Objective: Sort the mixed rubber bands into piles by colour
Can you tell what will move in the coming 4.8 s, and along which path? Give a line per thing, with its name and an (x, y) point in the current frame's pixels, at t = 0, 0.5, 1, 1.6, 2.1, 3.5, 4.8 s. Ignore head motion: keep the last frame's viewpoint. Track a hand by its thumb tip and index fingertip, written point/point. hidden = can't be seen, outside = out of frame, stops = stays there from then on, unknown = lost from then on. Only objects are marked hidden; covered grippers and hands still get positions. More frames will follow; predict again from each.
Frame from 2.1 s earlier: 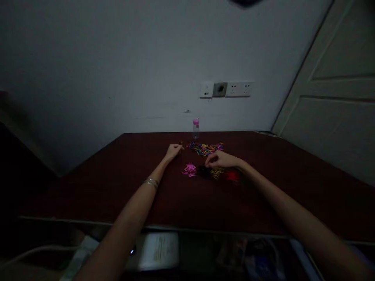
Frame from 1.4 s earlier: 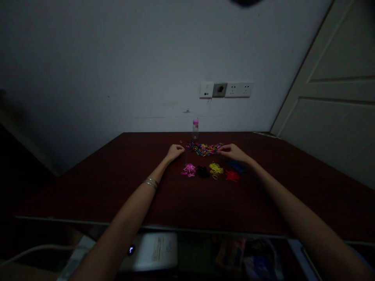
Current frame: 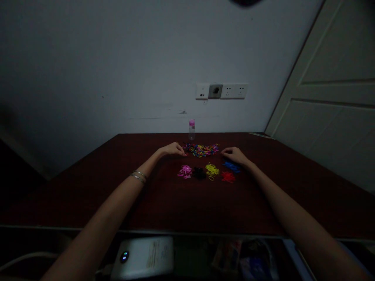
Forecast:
red rubber band: (186, 156) (206, 161) (224, 171) hidden hidden hidden hidden
red rubber band: hidden hidden hidden hidden hidden (221, 154) (222, 170)
left hand: (183, 156)/(183, 157) (202, 160)/(204, 162) (222, 170)/(225, 171) (183, 144)/(186, 147) stops
right hand: (223, 153)/(221, 154) (222, 154)/(220, 154) (223, 154)/(220, 155) (224, 154)/(219, 151) (217, 156)/(212, 153) (223, 154)/(222, 157) (224, 170)/(222, 171)

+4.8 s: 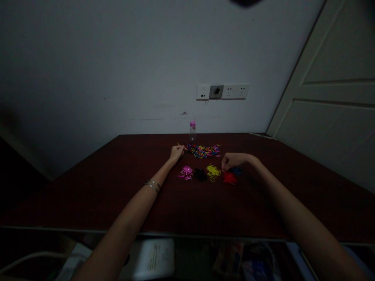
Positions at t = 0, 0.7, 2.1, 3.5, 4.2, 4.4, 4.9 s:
left hand: (184, 146)/(187, 150) (184, 146)/(187, 150) (184, 146)/(186, 151) (184, 147)/(187, 151) (185, 147)/(187, 150) (189, 150)/(190, 153) (192, 157)/(193, 157)
right hand: (225, 172)/(223, 173) (227, 161)/(224, 160) (229, 160)/(228, 159) (223, 169)/(220, 167) (222, 162)/(221, 163) (230, 155)/(228, 155) (223, 155)/(220, 153)

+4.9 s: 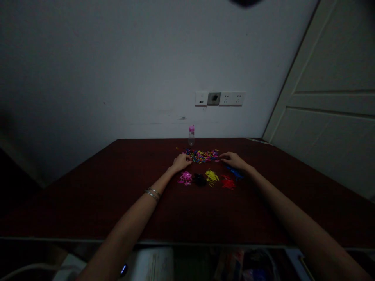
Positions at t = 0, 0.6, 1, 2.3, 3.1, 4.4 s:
pink rubber band: hidden (216, 158) (194, 163) hidden hidden hidden
left hand: (191, 162)/(192, 162) (188, 157)/(190, 158) (184, 153)/(187, 155) (193, 162)/(193, 161) (201, 156)/(202, 156) (178, 146)/(181, 150)
right hand: (222, 160)/(219, 158) (218, 160)/(216, 160) (198, 162)/(195, 162) (234, 158)/(231, 157) (234, 157)/(230, 157) (224, 157)/(221, 156)

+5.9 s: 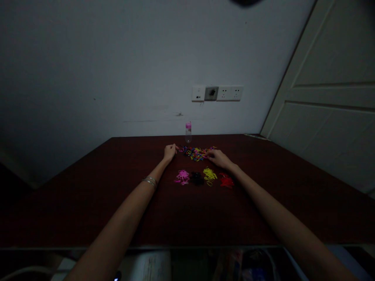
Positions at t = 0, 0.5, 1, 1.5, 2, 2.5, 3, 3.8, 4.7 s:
red rubber band: hidden (214, 159) (221, 172) hidden hidden hidden hidden hidden hidden
left hand: (175, 144)/(179, 150) (175, 144)/(179, 149) (176, 144)/(179, 148) (185, 152)/(186, 152) (192, 159)/(192, 158) (188, 153)/(189, 152) (202, 157)/(203, 158) (206, 162)/(206, 164) (182, 145)/(185, 150)
right hand: (209, 158)/(205, 157) (215, 158)/(211, 156) (226, 169)/(219, 168) (224, 155)/(223, 157) (225, 157)/(224, 158) (225, 157)/(224, 158) (224, 155)/(221, 155) (215, 159)/(212, 158) (217, 157)/(213, 156)

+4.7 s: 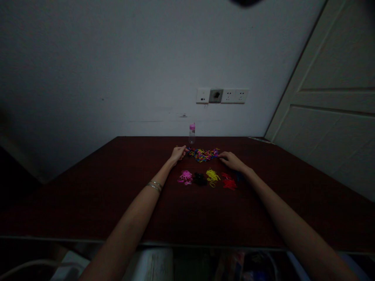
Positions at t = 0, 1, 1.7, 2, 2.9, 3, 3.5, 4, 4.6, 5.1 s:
blue rubber band: hidden (220, 156) (229, 160) hidden hidden hidden hidden hidden hidden hidden
red rubber band: hidden hidden hidden (197, 161) (218, 160) (226, 164) hidden hidden hidden hidden
blue rubber band: hidden hidden hidden hidden hidden hidden hidden hidden (215, 157) (224, 158)
left hand: (186, 146)/(188, 151) (186, 147)/(189, 152) (197, 159)/(198, 159) (197, 161)/(197, 161) (218, 159)/(218, 160) (224, 161)/(225, 162) (208, 153)/(210, 152) (174, 149)/(177, 148) stops
right hand: (220, 159)/(216, 158) (222, 156)/(221, 157) (232, 159)/(230, 160) (232, 159)/(229, 160) (238, 157)/(234, 157) (238, 157)/(235, 157) (236, 156)/(232, 156) (221, 158)/(218, 157) (216, 157)/(215, 158) (224, 158)/(225, 159)

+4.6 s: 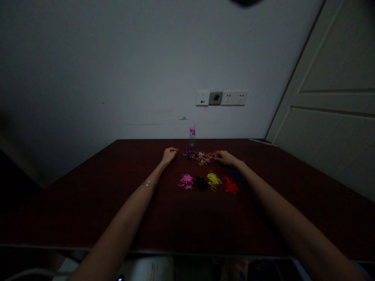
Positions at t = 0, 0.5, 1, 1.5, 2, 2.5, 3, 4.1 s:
blue rubber band: (216, 159) (225, 161) (235, 167) hidden hidden hidden hidden hidden
pink rubber band: hidden hidden hidden hidden hidden (184, 155) (185, 171) hidden
left hand: (175, 153)/(178, 151) (175, 152)/(177, 151) (178, 154)/(180, 153) (186, 156)/(186, 155) (185, 154)/(185, 154) (184, 155)/(184, 155) (184, 169)/(184, 171) (170, 148)/(172, 153)
right hand: (216, 159)/(216, 160) (225, 161)/(226, 162) (235, 166)/(235, 166) (239, 160)/(240, 160) (238, 161)/(238, 161) (236, 162)/(237, 162) (236, 162)/(236, 162) (229, 161)/(227, 159)

